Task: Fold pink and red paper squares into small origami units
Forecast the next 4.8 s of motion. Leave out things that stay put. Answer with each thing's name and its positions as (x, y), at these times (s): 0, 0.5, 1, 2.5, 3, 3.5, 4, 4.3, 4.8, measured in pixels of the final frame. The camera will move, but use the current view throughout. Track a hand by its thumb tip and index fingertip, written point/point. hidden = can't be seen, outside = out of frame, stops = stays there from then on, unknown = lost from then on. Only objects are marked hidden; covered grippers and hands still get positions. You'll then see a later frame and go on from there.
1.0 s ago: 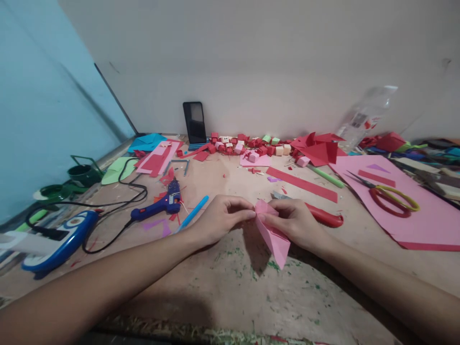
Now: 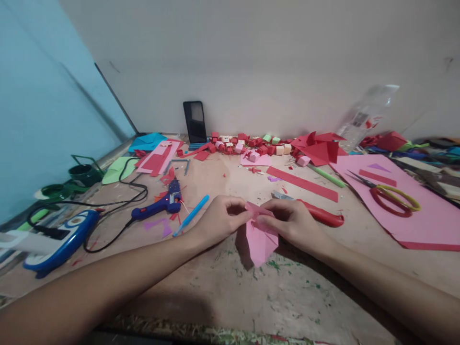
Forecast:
pink folded origami paper: (261, 236) (258, 232) (259, 233) (257, 237) (268, 227) stops
left hand: (254, 215)/(259, 218) (247, 211)/(253, 215) (253, 214)/(257, 216) (255, 217)/(261, 219) (249, 210)/(251, 199) (258, 237)/(257, 236) (262, 244)/(252, 243) (263, 243)/(254, 241) (267, 248)/(259, 231)
right hand: (255, 218)/(256, 220) (259, 217)/(261, 218) (259, 217)/(257, 222) (256, 216)/(256, 218) (261, 205)/(258, 202) (263, 210)/(257, 206) (264, 207)/(261, 208) (264, 208)/(260, 208) (267, 210)/(259, 207)

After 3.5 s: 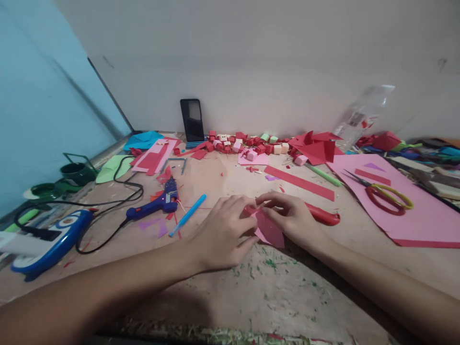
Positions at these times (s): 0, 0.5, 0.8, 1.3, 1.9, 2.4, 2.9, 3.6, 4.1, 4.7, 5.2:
pink folded origami paper: (268, 228) (268, 226) (267, 227) (268, 227) (270, 228) (269, 224) (264, 217) (258, 223) (261, 225) (257, 233) (255, 230)
left hand: (255, 236)/(254, 235) (259, 243)/(250, 242) (260, 242)/(252, 240) (264, 247)/(256, 230) (265, 247)/(259, 228) (258, 230)/(263, 226) (254, 210)/(250, 214) (252, 210)/(251, 215) (254, 213)/(256, 218) (257, 215)/(254, 216) (254, 208)/(252, 210)
right hand: (261, 209)/(255, 205) (261, 206)/(258, 207) (262, 207)/(258, 207) (264, 209)/(257, 206) (262, 213)/(255, 205) (262, 211)/(256, 194) (259, 207)/(263, 203) (258, 209)/(261, 211) (258, 207)/(268, 201) (251, 216)/(261, 213) (257, 210)/(255, 209)

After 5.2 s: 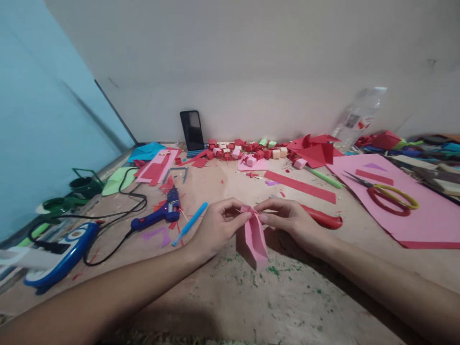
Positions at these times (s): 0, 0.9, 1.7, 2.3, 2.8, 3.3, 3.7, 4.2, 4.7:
pink folded origami paper: (255, 237) (257, 243) (258, 248) (269, 234) (268, 238) (271, 240) (271, 241) (270, 241) (264, 237)
left hand: (254, 215)/(252, 216) (252, 222)/(254, 226) (249, 228)/(258, 219) (254, 218)/(256, 220) (256, 220)/(258, 223) (258, 223)/(254, 224) (259, 222)/(256, 223) (259, 224)/(254, 224) (256, 223)/(260, 222)
right hand: (256, 217)/(255, 215) (252, 225)/(256, 223) (253, 229)/(252, 232) (256, 217)/(255, 221) (256, 218)/(256, 223) (256, 220)/(258, 224) (257, 222)/(258, 224) (257, 221)/(259, 226) (260, 218)/(259, 221)

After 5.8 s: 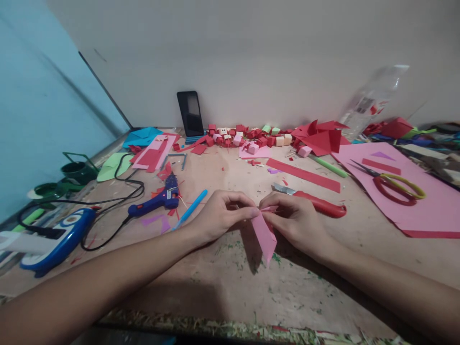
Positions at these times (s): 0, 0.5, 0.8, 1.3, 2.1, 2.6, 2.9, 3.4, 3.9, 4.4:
pink folded origami paper: (264, 234) (262, 233) (262, 234) (263, 232) (262, 225) (266, 229) (256, 228) (253, 227) (253, 230) (254, 232)
left hand: (261, 213)/(258, 216) (262, 214)/(257, 217) (260, 212)/(258, 215) (259, 211)/(259, 217) (256, 202)/(254, 210) (260, 206)/(257, 211) (257, 208)/(256, 209) (252, 207)/(252, 211) stops
right hand: (260, 212)/(260, 217) (260, 213)/(258, 218) (260, 212)/(260, 216) (261, 211)/(259, 216) (258, 212)/(255, 212) (260, 208)/(257, 211) (259, 207)/(256, 208) (257, 207)/(256, 207) (256, 208)/(255, 211) (255, 210)/(254, 214)

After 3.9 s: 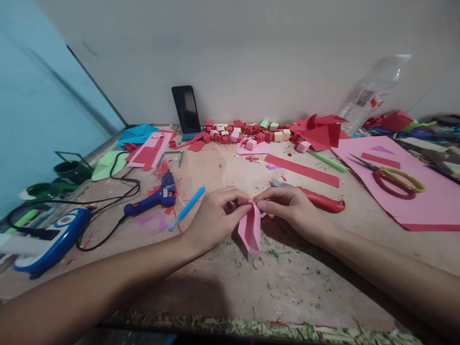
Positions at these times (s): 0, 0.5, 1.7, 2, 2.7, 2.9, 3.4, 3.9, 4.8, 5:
pink folded origami paper: (251, 227) (252, 229) (256, 227) (253, 227) (260, 227) (254, 230) (258, 229) (270, 220) (264, 227) (262, 226)
left hand: (250, 206)/(254, 210) (251, 206)/(255, 211) (246, 203)/(245, 208) (248, 203)/(254, 205) (251, 207)/(250, 210) (248, 205)/(251, 209) (249, 216)/(254, 214) (255, 209)/(259, 208) (253, 208)/(259, 211) (253, 207)/(258, 213)
right hand: (253, 205)/(252, 208) (252, 206)/(251, 211) (256, 202)/(255, 202) (256, 203)/(255, 204) (256, 200)/(254, 202) (252, 205)/(250, 208) (257, 220)/(256, 226) (255, 204)/(255, 206) (257, 206)/(256, 209) (257, 206)/(257, 210)

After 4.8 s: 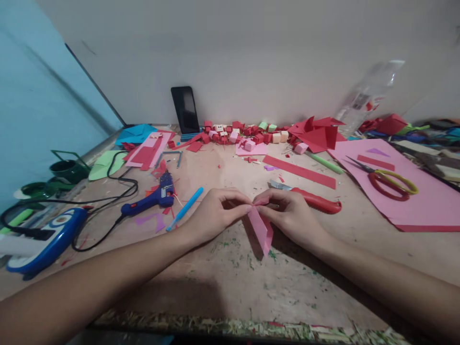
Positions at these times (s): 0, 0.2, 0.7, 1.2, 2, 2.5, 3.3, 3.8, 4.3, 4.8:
pink folded origami paper: (261, 227) (260, 226) (265, 228) (253, 232) (255, 233) (254, 231) (260, 225) (254, 224) (253, 225) (255, 228)
left hand: (251, 209)/(256, 212) (251, 208)/(256, 213) (254, 209)/(257, 213) (248, 211)/(254, 213) (245, 213)/(253, 217) (246, 213)/(254, 217) (251, 212)/(252, 213) (247, 204)/(248, 207) (241, 204)/(243, 208) (247, 203)/(253, 204)
right hand: (255, 206)/(254, 210) (255, 207)/(254, 210) (256, 207)/(255, 210) (258, 212)/(253, 216) (258, 214)/(255, 214) (257, 213)/(253, 214) (259, 211)/(243, 201) (254, 200)/(248, 192) (251, 200)/(250, 204) (249, 204)/(248, 205)

